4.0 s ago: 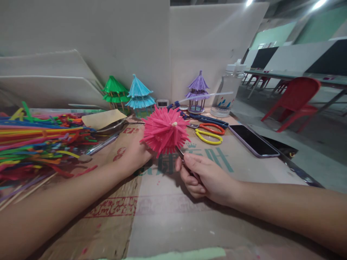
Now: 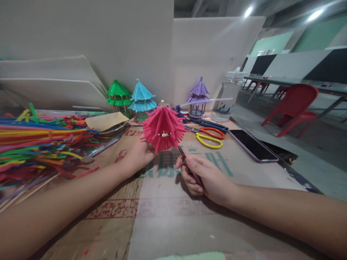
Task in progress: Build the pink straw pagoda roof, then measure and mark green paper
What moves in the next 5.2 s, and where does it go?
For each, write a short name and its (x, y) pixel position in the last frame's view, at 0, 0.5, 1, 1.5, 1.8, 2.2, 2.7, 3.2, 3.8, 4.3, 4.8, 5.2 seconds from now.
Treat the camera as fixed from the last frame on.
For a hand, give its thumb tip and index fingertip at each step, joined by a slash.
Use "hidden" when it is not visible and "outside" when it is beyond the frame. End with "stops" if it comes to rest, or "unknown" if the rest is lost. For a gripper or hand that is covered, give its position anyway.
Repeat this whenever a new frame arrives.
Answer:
left hand: (156, 149)/(157, 151) (162, 142)/(158, 142) unknown
right hand: (184, 156)/(178, 168) (183, 156)/(179, 167) (183, 156)/(178, 167) (185, 154)/(179, 165) (187, 153)/(182, 164) stops

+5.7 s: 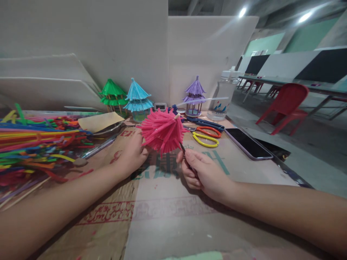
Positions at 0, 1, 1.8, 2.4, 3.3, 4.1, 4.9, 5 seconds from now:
right hand: (183, 149)/(180, 162) (187, 149)/(181, 162) (186, 151)/(180, 165) (186, 152)/(180, 164) (184, 155)/(177, 169) (183, 151)/(179, 164) stops

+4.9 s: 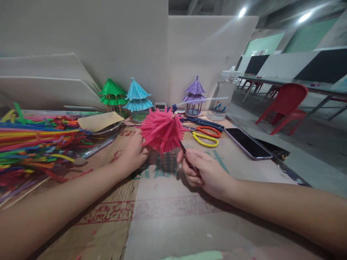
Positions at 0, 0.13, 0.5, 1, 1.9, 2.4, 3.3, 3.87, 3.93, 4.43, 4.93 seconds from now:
pink straw pagoda: (162, 131) (162, 131) (162, 131) (162, 131) (159, 125) (159, 125) (158, 124) (159, 124) (159, 124) (155, 123) (156, 122)
small dark scissors: (187, 157) (187, 157) (187, 157) (187, 157) (184, 160) (182, 159) (181, 160) (179, 160) (180, 160) (179, 161) (182, 155)
left hand: (148, 146)/(153, 140) (149, 146)/(152, 141) (149, 146)/(152, 140) (149, 145)/(154, 140) (155, 141)/(156, 138) (153, 143)/(152, 147) (156, 140)/(156, 141) (155, 141)/(157, 144) (155, 141)/(156, 144) (151, 138)/(154, 135) (156, 141)/(153, 138)
right hand: (183, 150)/(181, 162) (183, 150)/(180, 162) (183, 149)/(180, 161) (183, 149)/(180, 161) (181, 154)/(176, 166) (179, 155)/(175, 166) (178, 157)/(174, 168) (176, 158)/(173, 168) (176, 158)/(174, 168) (175, 160)/(173, 170) (178, 152)/(175, 163)

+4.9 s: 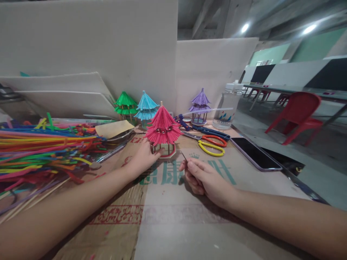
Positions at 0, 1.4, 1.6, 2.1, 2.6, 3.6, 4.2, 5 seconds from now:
left hand: (163, 148)/(161, 146) (162, 151)/(166, 149) (161, 151)/(166, 149) (161, 152)/(168, 149) (162, 151)/(170, 146) stops

